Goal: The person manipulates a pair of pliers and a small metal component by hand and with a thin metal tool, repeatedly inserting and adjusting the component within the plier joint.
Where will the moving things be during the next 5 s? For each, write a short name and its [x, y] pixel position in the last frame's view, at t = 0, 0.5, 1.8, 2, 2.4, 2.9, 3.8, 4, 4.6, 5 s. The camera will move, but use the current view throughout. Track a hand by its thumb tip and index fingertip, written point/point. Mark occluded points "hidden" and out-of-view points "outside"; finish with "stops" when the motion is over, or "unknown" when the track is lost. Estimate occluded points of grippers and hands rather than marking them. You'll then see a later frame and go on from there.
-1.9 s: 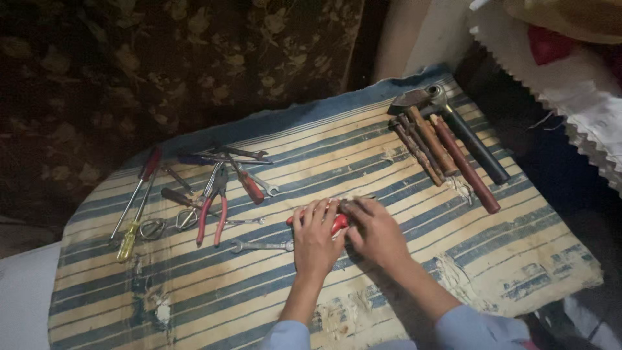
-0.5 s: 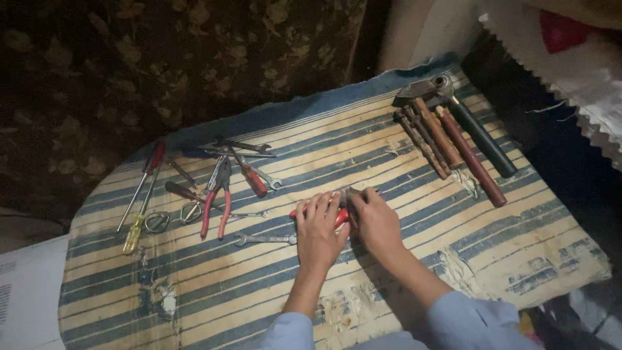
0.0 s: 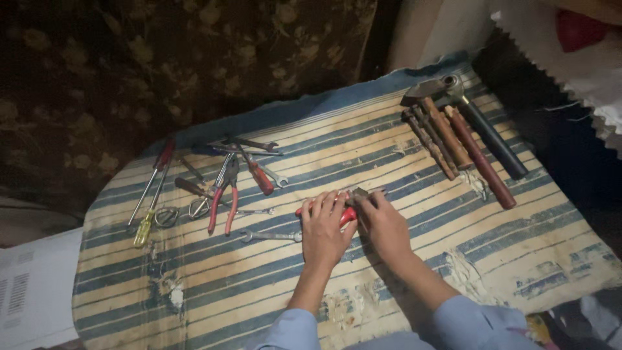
large pliers with bright red handles: [342, 209] [342, 208] [342, 208] [343, 208] [344, 209] [344, 209] [346, 202] [345, 201] [347, 202] [351, 200]
crumpled gray piece of sandpaper: [359, 198] [361, 196] [366, 202] [376, 197] [381, 196] [378, 198] [387, 196] [387, 196] [384, 198] [370, 197]
right hand: [360, 216]/[357, 196] [360, 208]/[359, 190] [368, 213]/[370, 200] [378, 206]/[379, 193] [381, 204]/[380, 190] [372, 209]/[368, 191] [391, 198]/[396, 186] [392, 197]/[396, 187] [392, 196]/[392, 185] [374, 211]/[371, 189]

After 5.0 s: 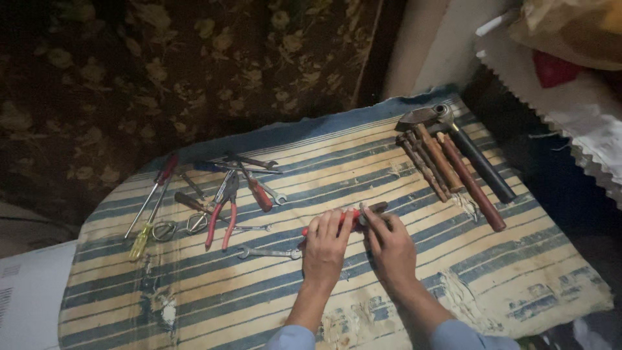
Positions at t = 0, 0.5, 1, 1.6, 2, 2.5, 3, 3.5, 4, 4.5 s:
large pliers with bright red handles: [346, 217] [347, 218] [347, 222] [347, 221] [348, 221] [347, 219] [346, 220] [348, 220] [348, 217] [334, 209]
crumpled gray piece of sandpaper: [364, 215] [366, 217] [366, 220] [376, 216] [367, 218] [365, 218] [387, 209] [365, 213] [392, 214] [387, 211]
left hand: [344, 235]/[348, 208] [345, 237]/[351, 211] [346, 239]/[353, 216] [346, 233]/[349, 213] [347, 234]/[351, 213] [345, 235]/[350, 213] [348, 233]/[351, 211] [347, 235]/[353, 212] [347, 233]/[350, 208] [347, 228]/[333, 200]
right hand: [368, 229]/[366, 207] [373, 227]/[369, 208] [369, 229]/[368, 215] [379, 221]/[380, 206] [369, 227]/[367, 210] [368, 228]/[365, 209] [389, 209]/[397, 200] [368, 224]/[365, 209] [390, 221]/[391, 208] [397, 219]/[396, 203]

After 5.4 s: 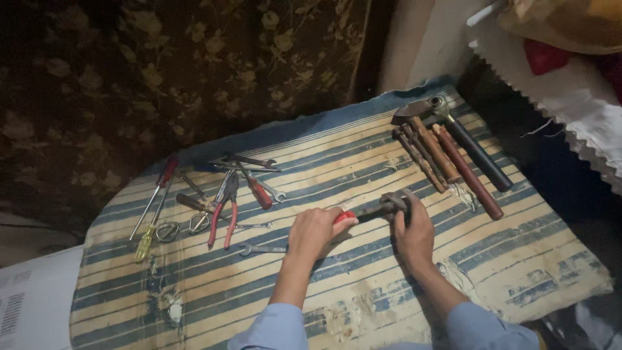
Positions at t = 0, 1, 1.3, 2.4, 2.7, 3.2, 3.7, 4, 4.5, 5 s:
large pliers with bright red handles: [342, 218] [341, 218] [339, 220] [340, 217] [341, 217] [338, 215] [338, 214] [339, 209] [343, 206] [348, 207]
crumpled gray piece of sandpaper: [393, 205] [375, 210] [356, 212] [369, 205] [375, 204] [365, 206] [387, 215] [386, 217] [387, 215] [385, 200]
left hand: [357, 222]/[341, 218] [356, 227]/[339, 218] [352, 226]/[336, 220] [354, 226]/[339, 220] [355, 225]/[341, 217] [353, 223]/[338, 217] [351, 224]/[337, 216] [347, 216]/[341, 199] [340, 214]/[340, 208] [344, 216]/[345, 212]
right hand: [400, 212]/[407, 192] [380, 222]/[382, 200] [365, 231]/[352, 208] [380, 227]/[366, 210] [381, 219]/[373, 199] [372, 217]/[365, 199] [389, 210]/[393, 203] [392, 216]/[392, 209] [393, 214]/[397, 202] [398, 196]/[392, 195]

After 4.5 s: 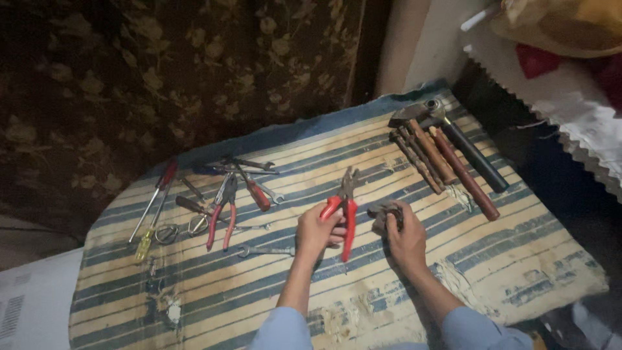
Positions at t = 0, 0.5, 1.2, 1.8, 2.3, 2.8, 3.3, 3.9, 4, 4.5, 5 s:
crumpled gray piece of sandpaper: [385, 215] [383, 200] [365, 193] [352, 202] [356, 204] [343, 199] [352, 198] [345, 197] stops
right hand: [391, 214]/[394, 203] [396, 196]/[390, 196] [369, 190]/[364, 199] [350, 200]/[353, 199] [358, 204]/[357, 199] [349, 201]/[349, 189] [356, 197]/[352, 194] [341, 202]/[344, 192] [340, 199]/[344, 199] [339, 200]/[346, 198] [340, 205]/[348, 199]

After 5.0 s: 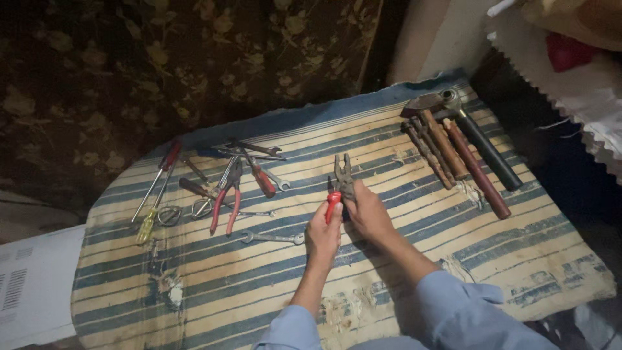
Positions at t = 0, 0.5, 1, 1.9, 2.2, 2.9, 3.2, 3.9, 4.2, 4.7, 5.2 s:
large pliers with bright red handles: [342, 196] [346, 196] [333, 191] [342, 195] [329, 191] stops
crumpled gray piece of sandpaper: [348, 191] [355, 198] [346, 188] [356, 196] [346, 192] [339, 194] [342, 202] [338, 207] [342, 213] [337, 194] [348, 208]
left hand: [339, 204]/[342, 206] [341, 203]/[345, 207] [330, 199]/[336, 202] [336, 202]/[340, 203] [327, 199]/[333, 201] [325, 199]/[333, 202] [321, 200]/[330, 205] stops
right hand: [345, 197]/[354, 190] [354, 192]/[347, 194] [350, 189]/[348, 185] [351, 199]/[352, 208] [343, 208]/[356, 186] [336, 196]/[339, 191] [336, 193]/[329, 206] [344, 185]/[339, 193] [349, 184]/[340, 192] [338, 199]/[348, 201] [344, 198]/[336, 208]

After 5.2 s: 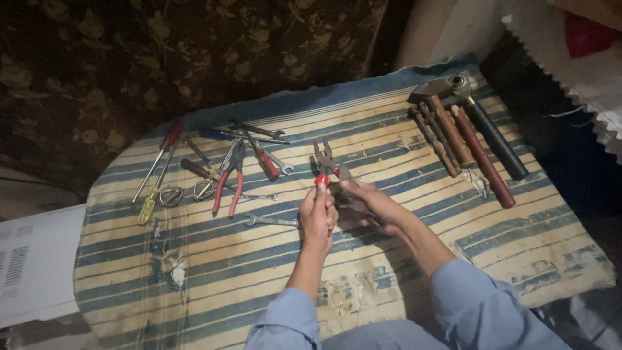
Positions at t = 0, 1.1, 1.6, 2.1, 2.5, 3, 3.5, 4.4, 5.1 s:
large pliers with bright red handles: [329, 178] [332, 179] [332, 176] [322, 174] [322, 176] [325, 158] [368, 196] stops
crumpled gray piece of sandpaper: [350, 194] [349, 198] [353, 188] [367, 206] [385, 201] [368, 174] [371, 207] [392, 186] [366, 198]
left hand: [320, 184]/[331, 187] [322, 184]/[331, 190] [321, 181]/[331, 186] [313, 179]/[321, 183] [313, 180]/[321, 191] [334, 165]/[323, 158] [383, 186]/[371, 193] [359, 184]/[354, 201] [358, 184]/[357, 201]
right hand: [347, 184]/[338, 195] [359, 181]/[356, 196] [360, 179]/[351, 196] [374, 195]/[376, 200] [401, 182]/[395, 191] [397, 153]/[372, 160] [378, 181]/[366, 188] [400, 181]/[391, 198] [372, 191]/[376, 193]

